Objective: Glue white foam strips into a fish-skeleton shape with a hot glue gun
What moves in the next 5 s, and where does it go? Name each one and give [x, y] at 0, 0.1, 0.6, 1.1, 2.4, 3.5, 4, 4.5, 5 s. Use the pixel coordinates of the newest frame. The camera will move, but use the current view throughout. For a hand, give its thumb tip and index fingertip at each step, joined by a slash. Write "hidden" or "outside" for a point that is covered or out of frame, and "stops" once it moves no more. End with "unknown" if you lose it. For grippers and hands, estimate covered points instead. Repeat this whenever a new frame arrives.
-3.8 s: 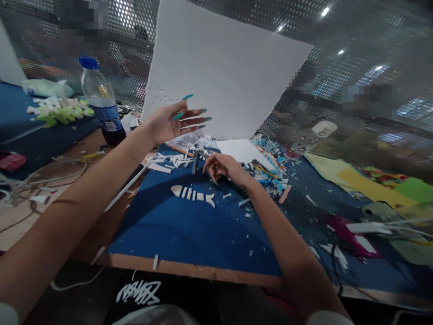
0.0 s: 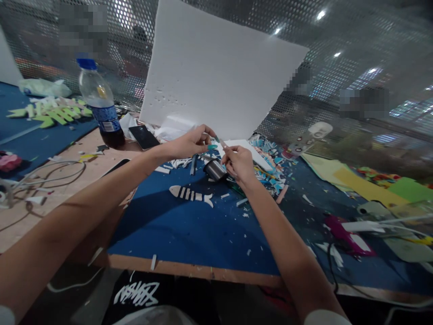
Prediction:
left hand: [211, 146]/[215, 139] [212, 146]/[216, 138] [212, 142]/[216, 134] [210, 143]/[213, 136] [211, 134]/[194, 146] [198, 118]/[189, 134] [187, 98]/[188, 117] [197, 116]/[190, 131] [193, 147]/[188, 155]
right hand: [224, 142]/[226, 151] [222, 144]/[226, 154] [217, 148]/[216, 155] [216, 147]/[211, 160] [226, 140]/[217, 146] [219, 145]/[214, 160] [215, 148]/[211, 162] [221, 144]/[216, 157] [231, 140]/[218, 140]

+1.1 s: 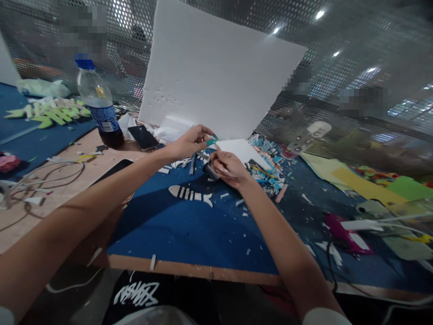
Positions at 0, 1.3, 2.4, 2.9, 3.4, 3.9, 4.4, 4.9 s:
left hand: [209, 143]/[212, 136] [210, 133]/[193, 146] [197, 117]/[188, 134] [186, 98]/[186, 116] [196, 115]/[189, 130] [192, 147]/[188, 155] [204, 149]/[190, 154] [215, 145]/[196, 152]
right hand: [215, 147]/[210, 160] [225, 140]/[216, 146] [218, 145]/[213, 159] [214, 148]/[210, 162] [220, 143]/[215, 156] [230, 139]/[217, 139] [219, 145]/[198, 156] [203, 158]/[208, 176]

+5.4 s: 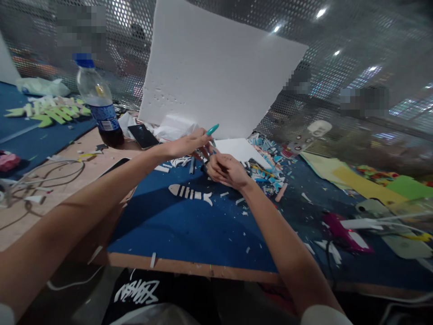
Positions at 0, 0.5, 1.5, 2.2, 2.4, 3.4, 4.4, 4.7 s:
left hand: [213, 134]/[212, 145] [215, 144]/[212, 142] [207, 147]/[211, 138] [212, 147]/[214, 136] [209, 143]/[210, 133] [214, 144]/[208, 149] [207, 130]/[199, 143] [203, 115]/[196, 131]
right hand: [216, 151]/[222, 172] [220, 148]/[223, 169] [226, 139]/[225, 150] [215, 145]/[216, 154] [216, 145]/[214, 154] [214, 144]/[215, 155] [227, 138]/[210, 149] [223, 139]/[218, 159]

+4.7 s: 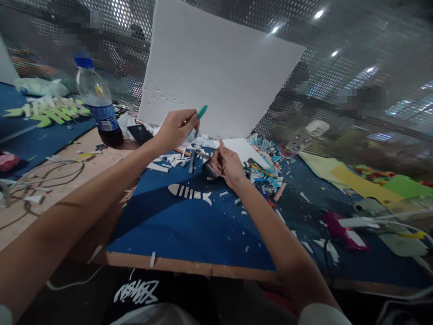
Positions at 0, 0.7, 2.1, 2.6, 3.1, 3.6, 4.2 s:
small white foam sheet: [242, 149] [242, 149] [242, 149] [242, 149] [229, 150] [235, 147] [241, 146]
left hand: [202, 115]/[195, 131] [184, 86]/[177, 106] [194, 111]/[182, 128] [186, 103]/[177, 120] [182, 97]/[177, 114] [185, 100]/[180, 114] [185, 98]/[181, 115]
right hand: [222, 139]/[217, 158] [213, 148]/[213, 159] [222, 140]/[222, 151] [220, 143]/[217, 152] [232, 158]/[230, 155] [232, 167]/[229, 160] [231, 161]/[232, 158]

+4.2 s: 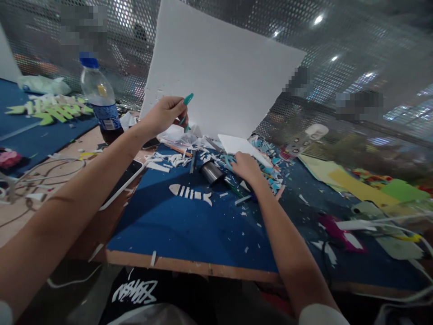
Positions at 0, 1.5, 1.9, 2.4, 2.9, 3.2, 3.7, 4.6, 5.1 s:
light blue scissors: [230, 162] [225, 154] [218, 150] [216, 153] [214, 153] [215, 154] [217, 160] [218, 164] [229, 181]
black spool of thin line: [212, 172] [212, 172] [212, 172] [212, 172] [212, 172] [212, 172] [212, 172] [219, 153] [226, 155]
left hand: [188, 100]/[184, 116] [175, 89]/[173, 105] [177, 90]/[174, 106] [175, 91]/[174, 106] [177, 93]/[174, 108] [176, 92]/[174, 108] [180, 89]/[172, 106] [182, 134]/[173, 140] [194, 150]/[183, 154]
right hand: [232, 163]/[233, 160] [219, 155]/[206, 174] [227, 141]/[203, 167] [211, 149]/[209, 166] [217, 138]/[214, 158] [205, 143]/[197, 158] unknown

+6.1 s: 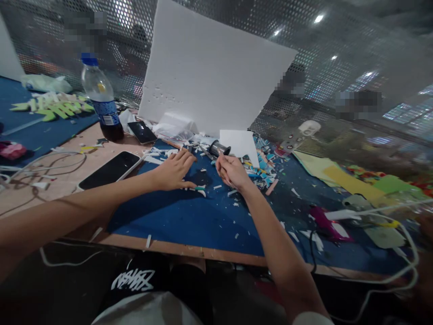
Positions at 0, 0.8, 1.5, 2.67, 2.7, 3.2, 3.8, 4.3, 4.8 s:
slim gray craft knife: [187, 153] [188, 151] [208, 152] stops
left hand: [198, 179]/[194, 161] [182, 157]/[181, 150] [205, 148]/[202, 155] [192, 159]/[193, 160] [191, 158]/[193, 160] [196, 160]/[195, 161] [197, 152]/[195, 154] stops
right hand: [217, 151]/[219, 169] [217, 154]/[217, 169] [215, 156]/[213, 167] [217, 158]/[214, 168] stops

